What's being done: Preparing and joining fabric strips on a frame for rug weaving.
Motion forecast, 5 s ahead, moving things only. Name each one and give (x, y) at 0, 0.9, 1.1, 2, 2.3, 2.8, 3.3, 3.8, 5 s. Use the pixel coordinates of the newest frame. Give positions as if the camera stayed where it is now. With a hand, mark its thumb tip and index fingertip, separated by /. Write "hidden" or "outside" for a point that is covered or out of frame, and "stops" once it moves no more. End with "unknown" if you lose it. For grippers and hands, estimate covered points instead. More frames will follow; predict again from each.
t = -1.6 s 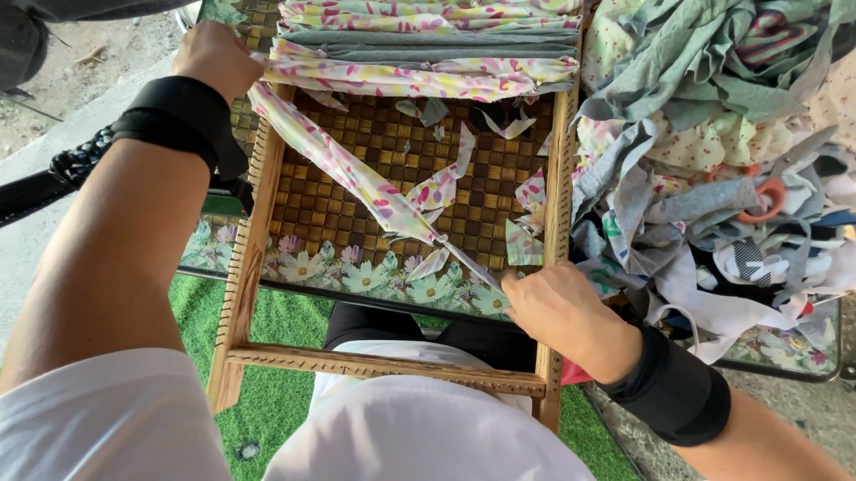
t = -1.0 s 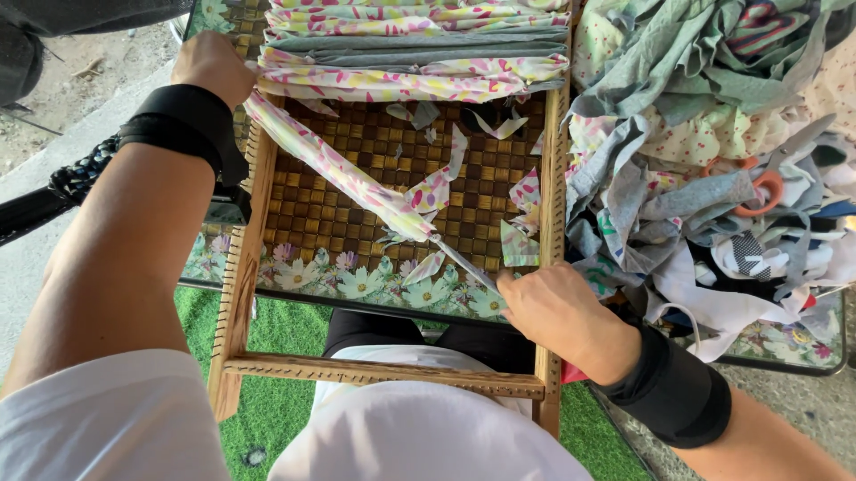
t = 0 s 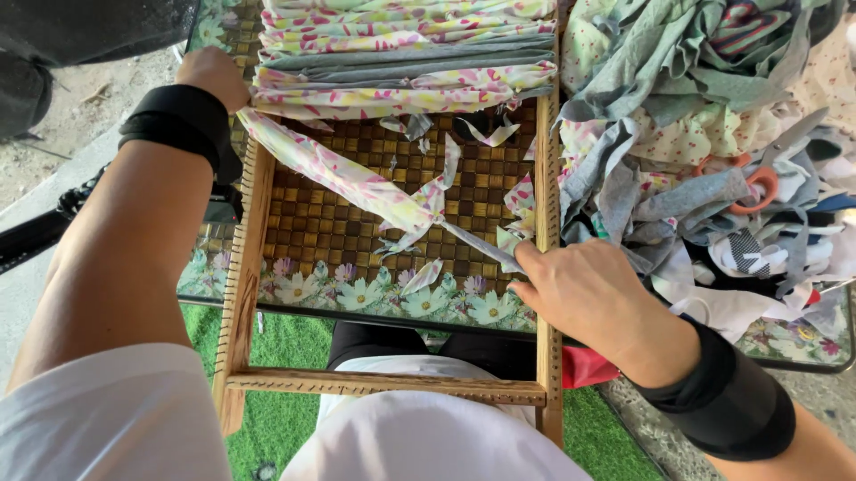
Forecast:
knotted floral and grey fabric strip: (381, 198) (382, 197) (395, 168) (449, 135) (439, 137) (453, 129) (462, 144) (444, 145) (435, 143)
left hand: (245, 88)/(226, 84) (244, 87)/(235, 79) (243, 92)/(238, 85) (261, 112)/(251, 97) (266, 101)/(260, 85) (266, 107)/(262, 108) (266, 115)/(262, 106) (277, 107)/(265, 98) (261, 104)/(256, 90)
right hand: (515, 289)/(532, 264) (527, 278)/(544, 257) (557, 221)/(570, 217) (292, 130)/(298, 113) (279, 138)/(287, 122) (275, 102)/(278, 109) (305, 114)/(311, 120) (289, 111)/(274, 109) (288, 120)/(298, 126)

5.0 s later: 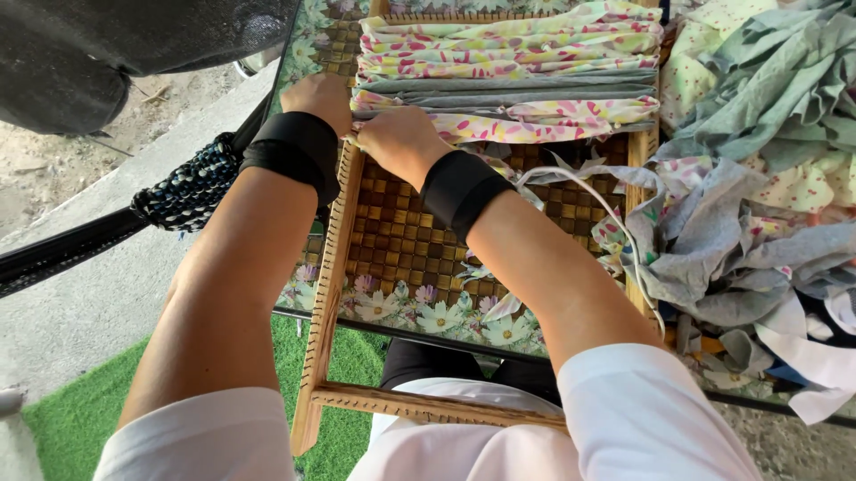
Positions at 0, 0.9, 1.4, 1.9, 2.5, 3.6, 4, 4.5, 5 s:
knotted floral and grey fabric strip: (506, 171) (503, 173) (501, 173) (501, 177) (507, 150) (539, 150) (622, 141) (661, 183) (621, 207)
left hand: (341, 120)/(336, 106) (342, 108)/(338, 100) (349, 101)/(347, 98) (343, 107)/(338, 98) (353, 114)/(341, 106) (550, 149)/(550, 141) (510, 124)/(522, 117) (529, 131)/(530, 130) (540, 144)/(557, 134)
right hand: (370, 138)/(376, 144) (381, 133)/(388, 141) (388, 135)/(389, 140) (395, 144)/(397, 146) (632, 192)/(623, 197) (575, 159)/(568, 146) (656, 217)/(658, 202) (707, 298)/(689, 286) (675, 298)/(699, 284)

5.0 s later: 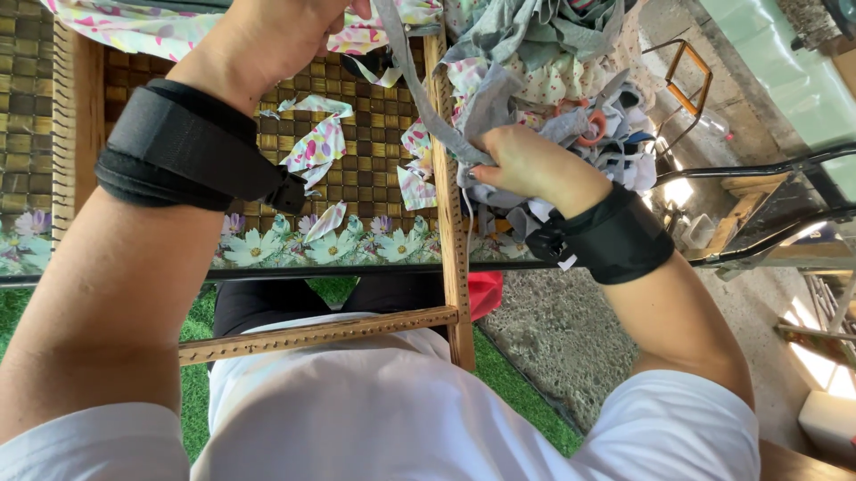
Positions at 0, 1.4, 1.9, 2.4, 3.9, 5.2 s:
knotted floral and grey fabric strip: (421, 100) (409, 35) (427, 38) (427, 58) (422, 45) (393, 134)
left hand: (335, 28)/(351, 17) (395, 49)/(387, 57) (418, 45)/(413, 46) (415, 61)/(415, 57) (413, 63)/(419, 50) (303, 106)/(292, 105)
right hand: (473, 182)/(487, 169) (438, 57)/(420, 34) (440, 44)/(443, 31) (445, 58)/(442, 46) (439, 54)/(440, 46) (538, 180)/(528, 172)

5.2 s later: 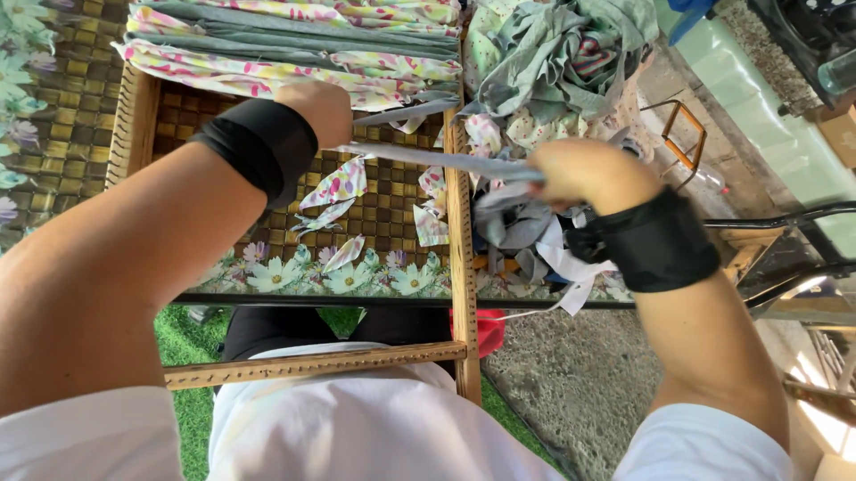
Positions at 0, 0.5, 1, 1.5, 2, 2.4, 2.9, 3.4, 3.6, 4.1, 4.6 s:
knotted floral and grey fabric strip: (415, 155) (391, 159) (316, 169) (305, 167) (274, 213) (290, 185) (305, 178) (318, 177) (316, 178) (321, 184) (339, 180)
left hand: (337, 128)/(327, 127) (326, 114)/(327, 107) (208, 149)/(208, 133) (148, 109)/(172, 87) (115, 43)/(129, 52) (139, 90)/(144, 86) (127, 65)/(120, 49) (147, 59)/(127, 60) (127, 55)/(122, 51) (132, 60)/(123, 58) (135, 69)/(116, 76)
right hand: (546, 201)/(537, 194) (500, 171)/(493, 161) (509, 180)/(499, 168) (506, 193)/(499, 186) (455, 276)/(457, 266) (468, 256)/(475, 244) (461, 263)/(469, 250) (463, 261)/(466, 246) (464, 262)/(467, 247) (466, 266)/(467, 251) (492, 249)/(497, 240)

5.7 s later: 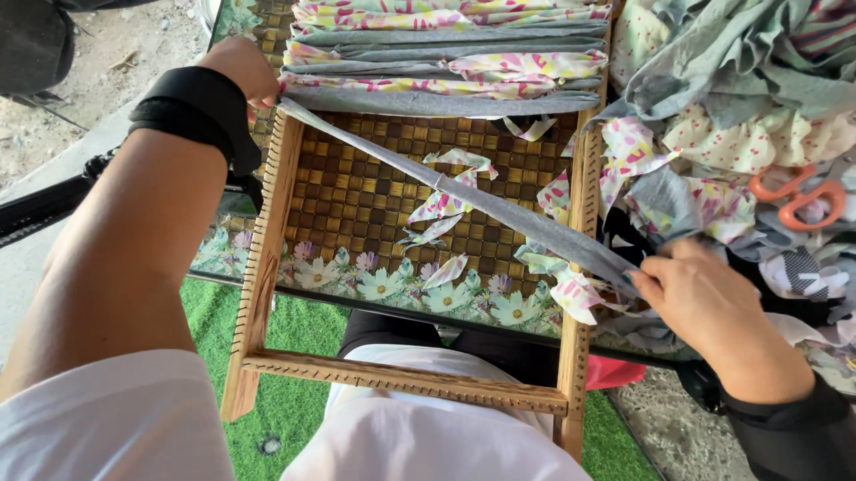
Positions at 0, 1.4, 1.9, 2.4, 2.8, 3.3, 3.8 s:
knotted floral and grey fabric strip: (448, 184) (444, 184) (480, 105) (602, 130) (802, 67) (774, 116) (649, 106)
right hand: (634, 276)/(649, 276) (619, 267)/(639, 270) (807, 121)/(817, 127) (756, 158)/(759, 146) outside (851, 220)/outside (738, 109)/(728, 93)

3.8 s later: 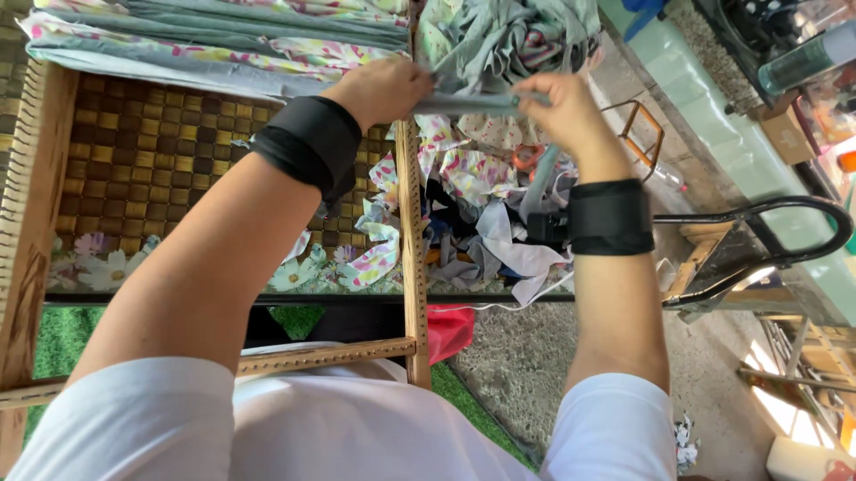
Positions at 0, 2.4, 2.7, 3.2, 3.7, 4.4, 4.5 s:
knotted floral and grey fabric strip: (461, 102) (313, 152) (437, 104) (406, 86) (395, 92) (394, 81) (393, 81)
left hand: (423, 92)/(421, 87) (165, 12)/(154, 9) (413, 100)/(399, 99) (408, 100)/(412, 94) (384, 93)/(375, 83) (374, 78)/(376, 72) (372, 78)/(375, 72)
right hand: (515, 105)/(508, 95) (442, 151)/(424, 138) (471, 105)/(466, 93) (415, 93)/(400, 58) (405, 107)/(399, 87) (406, 88)/(407, 77) (406, 88)/(407, 77)

